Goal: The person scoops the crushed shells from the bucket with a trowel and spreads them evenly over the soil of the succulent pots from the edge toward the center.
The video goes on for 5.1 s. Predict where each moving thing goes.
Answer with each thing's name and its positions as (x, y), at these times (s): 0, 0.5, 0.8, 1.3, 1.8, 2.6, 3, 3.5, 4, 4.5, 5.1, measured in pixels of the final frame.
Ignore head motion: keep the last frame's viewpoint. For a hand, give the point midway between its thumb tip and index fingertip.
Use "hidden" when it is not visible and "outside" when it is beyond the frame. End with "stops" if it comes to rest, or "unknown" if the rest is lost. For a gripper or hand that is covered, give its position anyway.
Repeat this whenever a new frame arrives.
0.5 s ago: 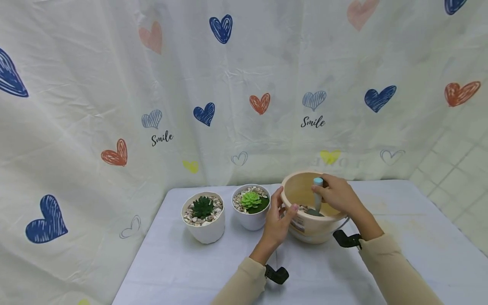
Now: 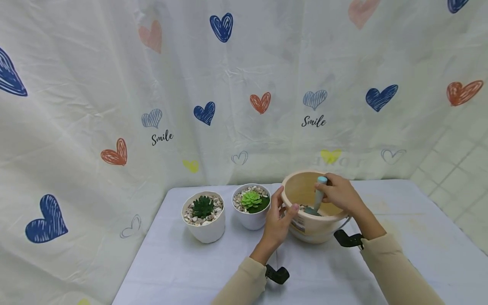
light blue trowel: (317, 202) (316, 203) (314, 201) (313, 198) (316, 191) (324, 187) (325, 186) (325, 185) (326, 183) (315, 179) (295, 181)
left hand: (296, 196) (295, 196) (296, 197) (295, 196) (296, 196) (296, 197) (296, 197) (295, 196) (295, 196) (282, 203) (260, 199)
right hand: (322, 184) (322, 185) (324, 183) (328, 176) (339, 171) (355, 171) (357, 171) (358, 172) (361, 172) (348, 165) (324, 167)

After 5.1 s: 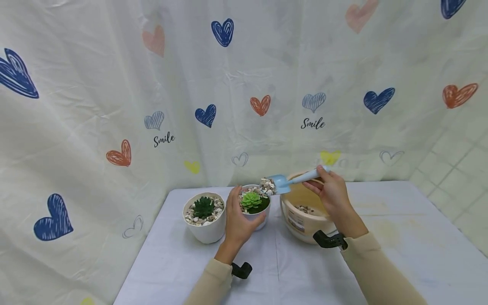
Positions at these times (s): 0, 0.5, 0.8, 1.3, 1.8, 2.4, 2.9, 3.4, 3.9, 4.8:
light blue trowel: (294, 181) (283, 186) (279, 186) stops
left hand: (260, 200) (253, 204) (255, 205) (255, 206) (254, 205) stops
right hand: (323, 167) (308, 171) (302, 171) stops

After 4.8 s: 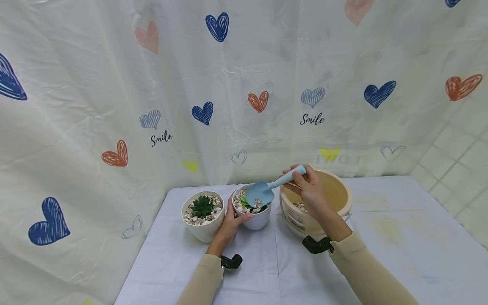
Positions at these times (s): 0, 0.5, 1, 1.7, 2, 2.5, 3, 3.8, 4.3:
light blue trowel: (274, 184) (272, 185) (273, 185) (285, 174) (296, 171) (328, 178) (325, 186) (314, 191) (310, 192)
left hand: (250, 202) (249, 202) (248, 202) (242, 199) (249, 196) (280, 208) (293, 196) stops
right hand: (298, 169) (295, 171) (296, 170) (315, 164) (329, 162) (357, 166) (334, 170) (319, 178) (317, 180)

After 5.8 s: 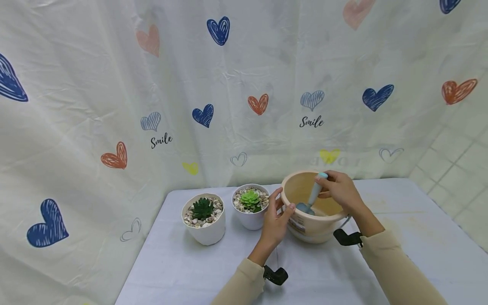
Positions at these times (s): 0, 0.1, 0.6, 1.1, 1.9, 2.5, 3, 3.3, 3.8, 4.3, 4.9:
light blue trowel: (311, 200) (312, 199) (315, 193) (323, 189) (329, 187) (330, 185) (330, 184) (326, 180) (315, 176) (298, 178) (283, 182)
left hand: (294, 196) (294, 196) (294, 197) (294, 197) (293, 196) (293, 196) (293, 199) (290, 205) (259, 197) (259, 199) (253, 202)
right hand: (323, 177) (324, 176) (333, 169) (348, 169) (361, 171) (363, 172) (364, 170) (360, 166) (347, 162) (328, 163) (312, 167)

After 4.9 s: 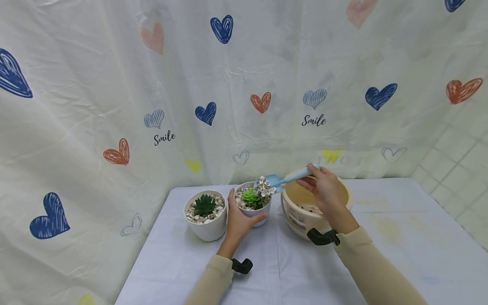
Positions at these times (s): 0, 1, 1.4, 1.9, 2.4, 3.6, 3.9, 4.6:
right hand: (314, 165) (303, 169) stops

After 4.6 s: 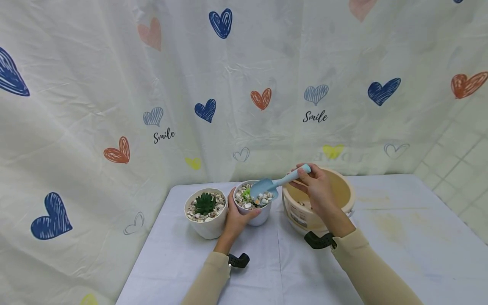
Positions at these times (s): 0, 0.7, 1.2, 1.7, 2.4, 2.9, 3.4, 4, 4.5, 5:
light blue trowel: (279, 182) (278, 183) (276, 182) (277, 180) (277, 178) (277, 177) (278, 177) (283, 174) (293, 170) (323, 172)
left hand: (253, 198) (252, 198) (252, 198) (253, 198) (250, 197) (250, 197) (252, 198) (249, 196) (259, 192) (280, 196)
right hand: (304, 168) (302, 168) (301, 167) (302, 166) (303, 165) (302, 165) (303, 165) (309, 162) (324, 159) (357, 160)

